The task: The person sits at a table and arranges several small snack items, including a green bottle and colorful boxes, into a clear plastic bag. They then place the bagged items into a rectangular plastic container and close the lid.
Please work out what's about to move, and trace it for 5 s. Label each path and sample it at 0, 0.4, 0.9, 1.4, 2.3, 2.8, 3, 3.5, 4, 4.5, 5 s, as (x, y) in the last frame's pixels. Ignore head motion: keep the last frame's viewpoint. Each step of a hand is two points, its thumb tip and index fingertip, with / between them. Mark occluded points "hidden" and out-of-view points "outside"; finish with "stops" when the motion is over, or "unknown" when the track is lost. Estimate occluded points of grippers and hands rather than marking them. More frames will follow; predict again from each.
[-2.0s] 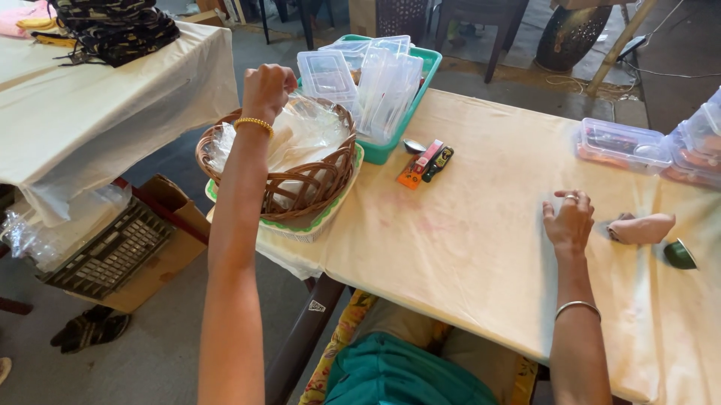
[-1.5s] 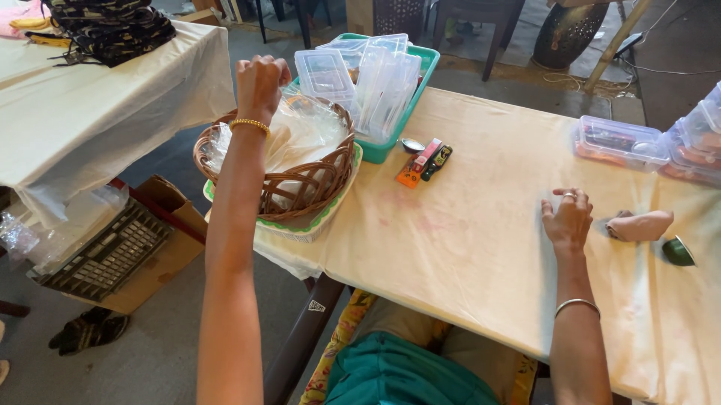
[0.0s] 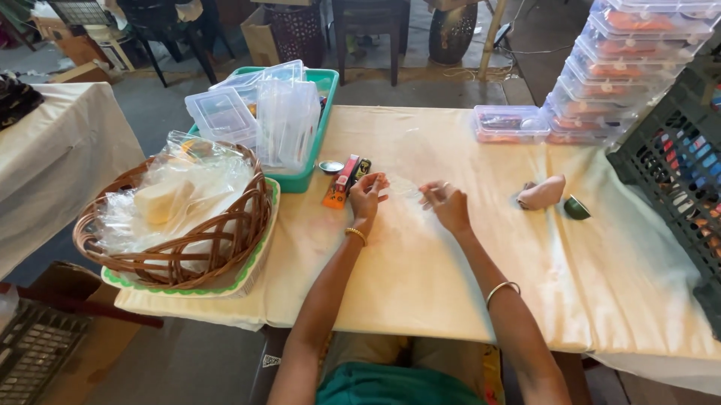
clear plastic bag: (406, 163) (409, 188) (414, 190) (420, 186) (423, 196) (420, 162) (418, 166) (412, 184) (406, 181) (403, 188) (411, 197)
left hand: (383, 176)/(384, 175) (388, 179)/(383, 177) (393, 178)/(391, 178) (387, 180)/(390, 179) (396, 181)/(395, 185) (397, 186)/(395, 186) (383, 178)/(384, 178) (373, 174)/(376, 175) (384, 181)/(377, 175) (381, 180)/(376, 176) (388, 183)/(385, 179)
right hand: (424, 189)/(424, 189) (435, 183)/(433, 185) (440, 183)/(437, 185) (406, 200)/(406, 197) (417, 194)/(416, 198) (446, 185)/(445, 185) (436, 193)/(435, 192) (450, 179)/(454, 174) (444, 182)/(450, 185) (432, 196)/(438, 197) (445, 185)/(441, 180)

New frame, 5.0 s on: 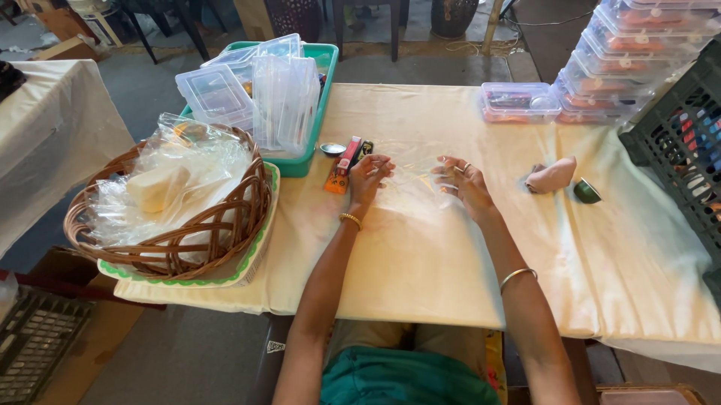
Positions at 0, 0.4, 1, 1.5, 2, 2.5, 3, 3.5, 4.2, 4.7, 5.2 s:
clear plastic bag: (412, 178) (413, 177) (411, 181) (418, 179) (461, 151) (452, 132) (407, 145) (394, 151) (355, 154) (361, 152) (406, 152)
small red and blue box: (349, 153) (349, 153) (349, 153) (349, 153) (357, 149) (402, 154) (460, 161) (460, 161) (458, 156) (407, 163) (425, 148)
small dark green bottle: (365, 150) (365, 150) (365, 150) (365, 150) (367, 156) (419, 163) (473, 170) stops
small orange tube: (336, 179) (336, 179) (336, 179) (336, 179) (382, 180) (430, 182) (436, 181) (445, 180) stops
small round silver lid: (332, 149) (332, 149) (332, 149) (332, 149) (341, 146) (430, 154) (438, 151) stops
left hand: (389, 163)/(386, 159) (389, 165)/(384, 162) (386, 162)/(387, 159) (383, 155)/(381, 149) (366, 165)/(345, 146) (420, 159)/(422, 146) (380, 157)/(410, 135) (384, 150)/(402, 131) (337, 148)/(352, 135) (341, 147)/(363, 134) (375, 148)/(397, 126)
right hand: (448, 164)/(443, 159) (444, 166)/(459, 164) (439, 179)/(427, 166) (434, 181)/(411, 164) (434, 169)/(438, 143) (439, 167)/(442, 137) (403, 196)/(411, 155) (402, 201)/(403, 169) (460, 175)/(463, 156) (419, 178)/(425, 169) (443, 168)/(450, 149)

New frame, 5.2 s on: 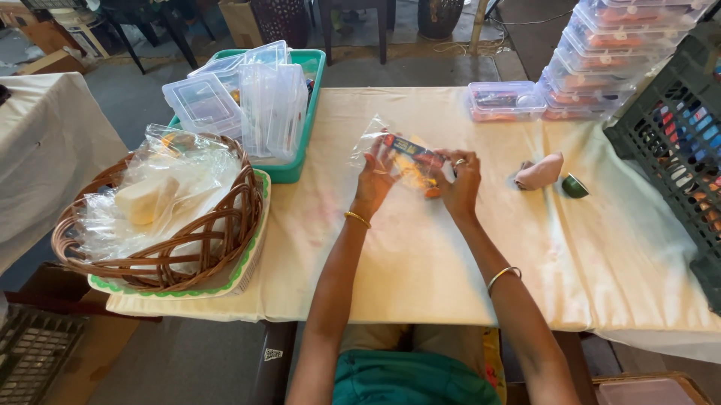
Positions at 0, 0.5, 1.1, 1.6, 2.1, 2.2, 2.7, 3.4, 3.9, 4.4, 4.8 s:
clear plastic bag: (394, 155) (403, 179) (406, 184) (406, 189) (384, 154) (385, 155) (389, 161) (408, 173) (411, 172) (399, 162) (384, 160)
small red and blue box: (412, 151) (406, 160) (409, 162) (408, 164) (374, 139) (374, 139) (378, 144) (405, 154) (405, 153) (391, 146) (375, 146)
small dark green bottle: (459, 171) (459, 171) (459, 171) (459, 171) (457, 165) (454, 167) (434, 158) (414, 168) (403, 166) (391, 159) (378, 158)
left hand: (363, 151)/(385, 129) (371, 154)/(367, 138) (394, 173)/(390, 156) (391, 163)/(391, 165) (358, 151)/(363, 151) (357, 150)/(361, 151) (362, 152)/(365, 153) (395, 168)/(387, 156) (395, 170)/(386, 158) (390, 168)/(377, 152) (377, 164)/(364, 155)
right hand: (431, 169)/(437, 151) (432, 169)/(433, 153) (435, 174)/(445, 159) (431, 179)/(443, 168) (452, 176)/(469, 174) (452, 180)/(465, 170) (441, 169)/(447, 147) (432, 174)/(444, 159) (451, 158)/(452, 154) (454, 157)/(456, 153) (424, 194)/(440, 186)

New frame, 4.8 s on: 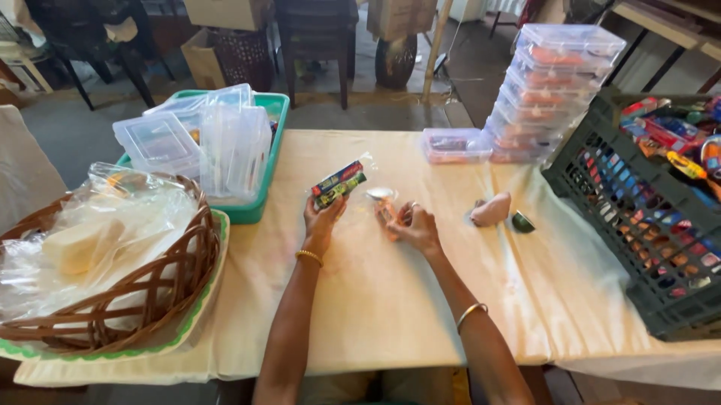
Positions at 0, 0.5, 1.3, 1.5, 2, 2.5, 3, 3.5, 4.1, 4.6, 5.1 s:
clear plastic bag: (347, 191) (362, 189) (366, 200) (366, 203) (369, 196) (369, 197) (360, 190) (345, 181) (378, 191) (385, 208) (381, 204)
small red and blue box: (337, 178) (351, 175) (361, 182) (363, 185) (366, 178) (366, 180) (357, 174) (334, 175) (374, 193) (405, 208) (401, 208)
small dark green bottle: (340, 190) (351, 187) (358, 195) (360, 195) (363, 190) (363, 191) (354, 185) (335, 187) (367, 200) (391, 211) (388, 206)
small orange tube: (389, 218) (407, 187) (386, 209) (382, 211) (374, 205) (366, 204) (353, 199) (341, 197) (362, 202) (371, 218) (369, 210)
small round silver lid: (381, 194) (381, 194) (381, 194) (381, 194) (381, 194) (381, 194) (381, 194) (383, 193) (453, 197) stops
left hand: (340, 195)/(327, 187) (349, 195)/(337, 185) (355, 200)/(343, 184) (356, 203)/(344, 184) (363, 208)/(346, 183) (364, 207)/(346, 184) (363, 203)/(347, 182) (357, 197)/(348, 180) (353, 199)/(355, 193) (350, 197)/(370, 188) (364, 185)/(365, 180)
right hand: (387, 222)/(402, 214) (418, 181)/(429, 176) (405, 196)/(409, 194) (400, 201)/(404, 196) (402, 199)/(402, 197) (396, 196)/(397, 198) (396, 197)/(398, 191) (380, 206)/(380, 187) (404, 207)/(422, 170) (389, 208)/(395, 196) (396, 196)/(403, 182)

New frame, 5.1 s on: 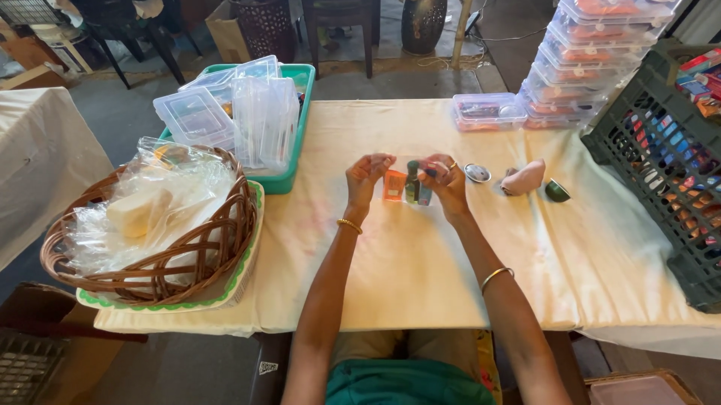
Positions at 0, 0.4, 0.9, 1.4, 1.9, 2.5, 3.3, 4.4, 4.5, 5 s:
small orange tube: (393, 187) (389, 186) (388, 185) (385, 183) (387, 184) (393, 182) (393, 183) (389, 173) stops
left hand: (389, 162)/(390, 157) (382, 159)/(382, 155) (375, 157)/(375, 149) (370, 154)/(370, 151) (371, 157)/(371, 153) (375, 161)/(375, 162) (384, 160)/(369, 155) (380, 178)/(392, 164) stops
right hand: (421, 174)/(429, 160) (431, 169)/(433, 153) (434, 165)/(437, 154) (445, 160)/(448, 155) (432, 163)/(435, 147) (441, 164)/(439, 162) (444, 168)/(444, 170) (411, 200)/(422, 163) (408, 201)/(420, 163) (416, 194)/(414, 175)

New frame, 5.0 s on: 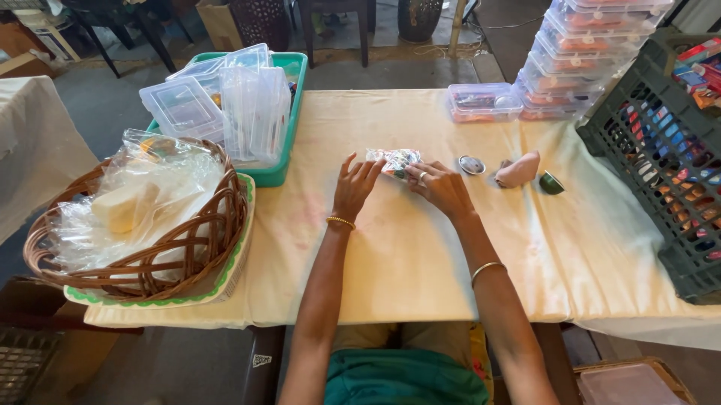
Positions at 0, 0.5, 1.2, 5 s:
left hand: (371, 170)/(383, 157) (370, 173)/(382, 163) (365, 174)/(372, 166) (369, 175)/(357, 149)
right hand: (411, 185)/(409, 166) (417, 179)/(415, 172) (423, 181)/(423, 178) (544, 208)/(535, 192)

